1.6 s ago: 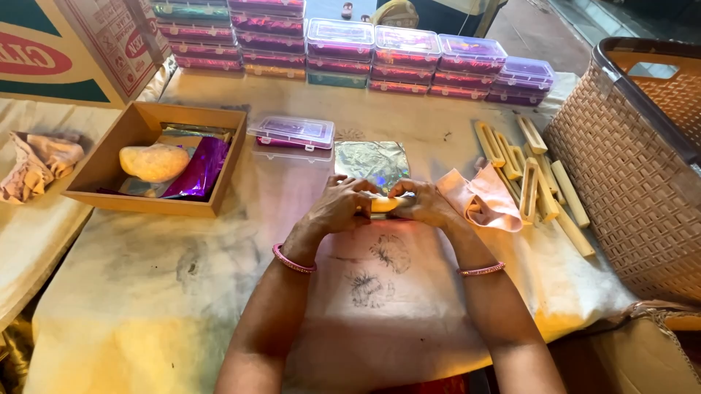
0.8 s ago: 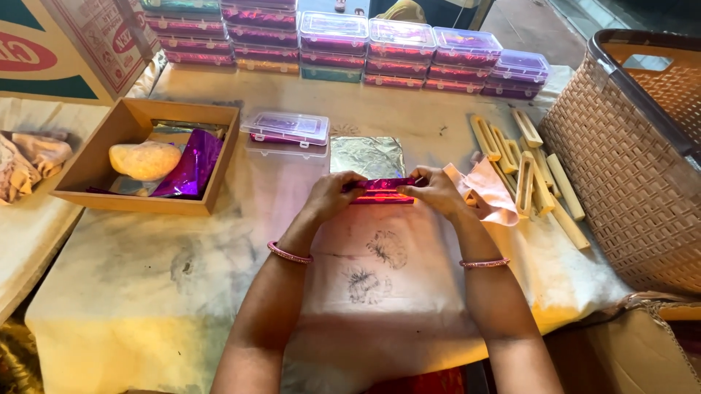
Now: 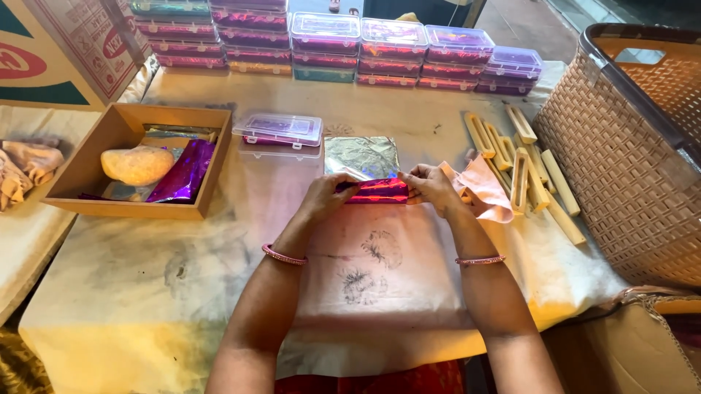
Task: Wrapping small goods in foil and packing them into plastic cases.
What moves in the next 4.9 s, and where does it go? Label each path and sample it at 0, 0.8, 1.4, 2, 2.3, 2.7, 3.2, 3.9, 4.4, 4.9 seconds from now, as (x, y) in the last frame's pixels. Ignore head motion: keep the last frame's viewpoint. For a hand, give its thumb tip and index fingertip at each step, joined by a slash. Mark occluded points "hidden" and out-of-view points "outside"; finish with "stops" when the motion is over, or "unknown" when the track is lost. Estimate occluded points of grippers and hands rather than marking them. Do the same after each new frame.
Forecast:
left hand: (358, 188)/(358, 180) (356, 185)/(351, 164) (353, 186)/(351, 164) (344, 186)/(337, 178) (349, 181)/(341, 173) (360, 213)/(359, 195) (362, 218)/(361, 198) (361, 217)/(361, 198) (363, 208)/(359, 197) (362, 203)/(358, 196)
right hand: (401, 172)/(405, 182) (383, 189)/(383, 180) (380, 205)/(371, 188) (382, 207)/(371, 192) (382, 209)/(371, 194) (382, 210)/(371, 193) (382, 218)/(378, 200) (386, 212)/(387, 200) (388, 204)/(390, 196) (384, 193)/(387, 185)

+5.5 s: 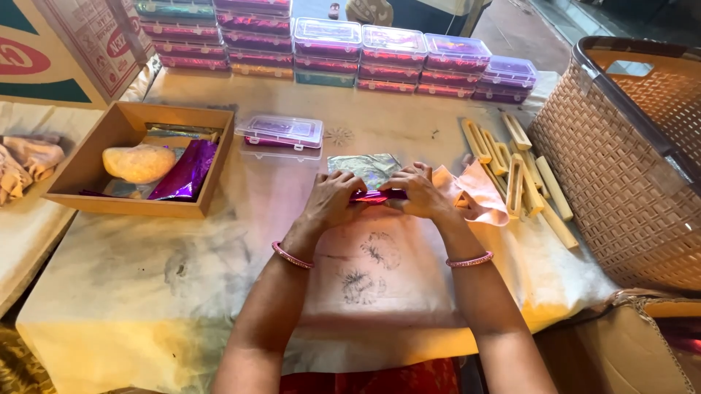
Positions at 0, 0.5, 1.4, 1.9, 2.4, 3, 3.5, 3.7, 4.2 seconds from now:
magenta and silver foil sheet: (366, 178) (368, 184) (373, 189) (374, 192) (377, 192) (375, 188) (371, 192) stops
left hand: (367, 202)/(363, 189) (364, 200)/(360, 192) (363, 197)/(360, 189) (366, 205)/(359, 192) (364, 202)/(359, 195) (366, 201)/(362, 183) (364, 205)/(357, 164) (359, 198)/(359, 190) (361, 194)/(357, 190)
right hand: (385, 206)/(381, 191) (382, 212)/(381, 193) (384, 204)/(385, 192) (390, 179)/(386, 177) (395, 180)/(395, 183) (387, 195)/(386, 162) (385, 196)/(381, 159) (384, 192)/(377, 173) (386, 195)/(381, 190)

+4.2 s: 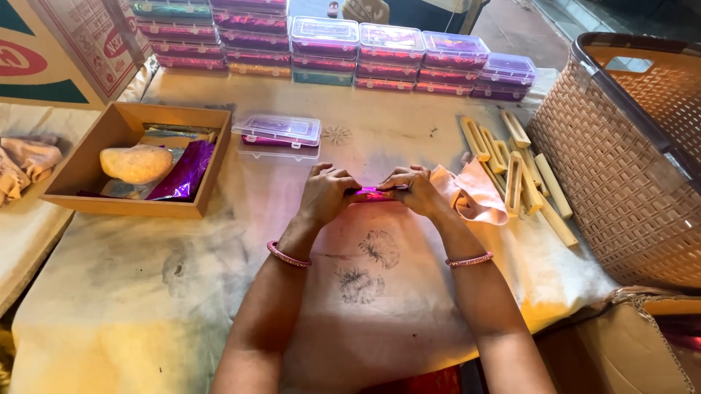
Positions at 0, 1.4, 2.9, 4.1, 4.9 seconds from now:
magenta and silver foil sheet: (370, 194) (368, 195) (357, 190) (365, 193) (378, 187)
left hand: (361, 195)/(357, 190) (358, 194)/(355, 187) (345, 193)/(331, 188) (359, 197)/(361, 187) (362, 192)/(366, 177)
right hand: (386, 195)/(381, 190) (388, 196)/(381, 188) (381, 196)/(378, 188) (374, 203)/(369, 186) (403, 189)/(392, 174)

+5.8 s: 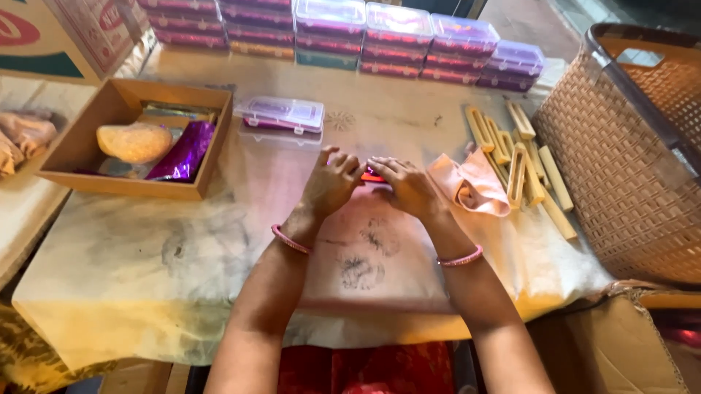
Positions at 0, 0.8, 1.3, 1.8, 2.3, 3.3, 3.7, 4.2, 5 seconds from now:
magenta and silver foil sheet: (371, 174) (358, 173) (355, 171) (337, 133) (285, 122) (274, 122) hidden hidden hidden
clear plastic hinged case: (282, 118) (282, 118) (279, 120) (282, 118) (280, 113) (283, 116) (277, 120) (301, 119) (347, 144)
pink wiping cloth: (470, 183) (470, 183) (470, 183) (470, 183) (470, 183) (470, 183) (470, 183) (470, 183) (426, 133)
left hand: (363, 182)/(364, 164) (280, 147)/(274, 154) (254, 146)/(255, 111) (254, 144)/(257, 105) (258, 148)/(252, 102) (261, 150)/(263, 125) (251, 133)/(250, 123) (277, 145)/(271, 126) (328, 164)/(318, 157)
right hand: (377, 190)/(371, 162) (386, 179)/(378, 167) (380, 185)/(374, 167) (326, 140)/(320, 123) (300, 129)/(291, 121) (290, 123)/(287, 120) (283, 144)/(281, 120) (323, 139)/(308, 129) (424, 147)/(417, 139)

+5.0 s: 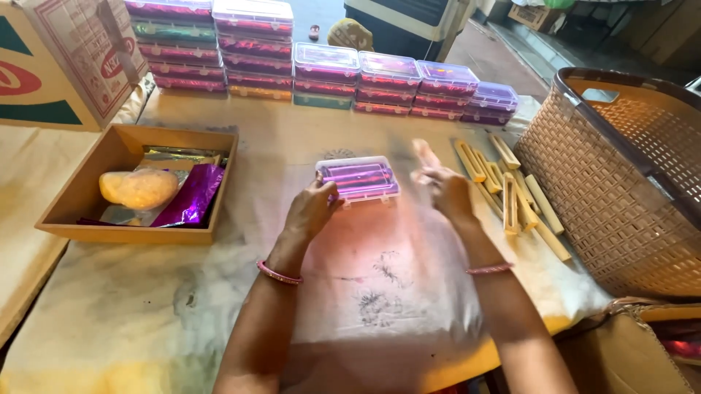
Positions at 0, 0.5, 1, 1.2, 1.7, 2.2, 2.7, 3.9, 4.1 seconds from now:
pink wiping cloth: (432, 167) (347, 166) (360, 183) (356, 175) (398, 176) (369, 187) (365, 167) (333, 170) (341, 184)
left hand: (342, 199)/(332, 193) (337, 206)/(301, 148) (346, 205)/(297, 153) (342, 205)/(299, 157) (350, 204)/(318, 158) (346, 203)/(314, 154) (351, 205)/(311, 153) (343, 198)/(303, 149) (347, 201)/(302, 148)
right hand: (430, 181)/(422, 173) (326, 186)/(325, 167) (346, 200)/(334, 190) (337, 192)/(328, 183) (370, 182)/(381, 160) (353, 192)/(354, 191) (354, 159)/(354, 158) (334, 188)/(329, 170) (350, 202)/(337, 193)

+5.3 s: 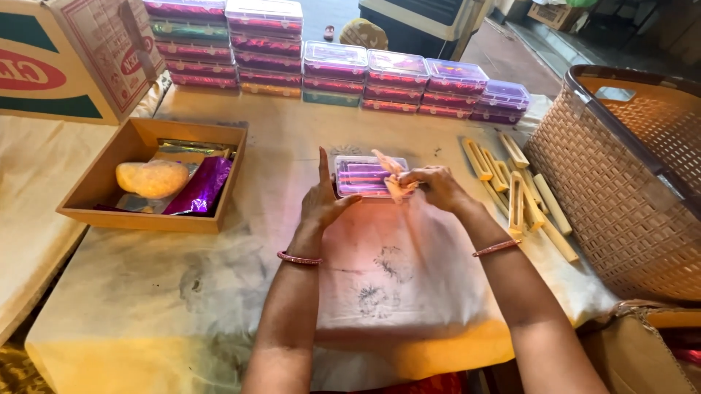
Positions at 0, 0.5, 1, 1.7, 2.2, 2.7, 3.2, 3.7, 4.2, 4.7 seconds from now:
pink wiping cloth: (395, 177) (345, 176) (360, 155) (418, 179) (400, 148) (348, 174) (371, 176) (349, 149) (388, 169) (351, 148)
left hand: (359, 199)/(314, 149) (361, 197)/(315, 149) (356, 197)/(333, 152) (360, 197)/(346, 175) (361, 199)/(346, 180) (359, 200)/(316, 149) (361, 203)/(323, 151) (359, 202)/(323, 150) (363, 199)/(344, 165) (359, 196)/(340, 165)
right hand: (418, 186)/(399, 179) (357, 195)/(346, 183) (363, 162)/(349, 157) (395, 188)/(397, 177) (386, 163)/(378, 159) (370, 192)/(350, 179) (394, 196)/(376, 192) (361, 171)/(338, 155) (403, 195)/(393, 186) (341, 181)/(343, 150)

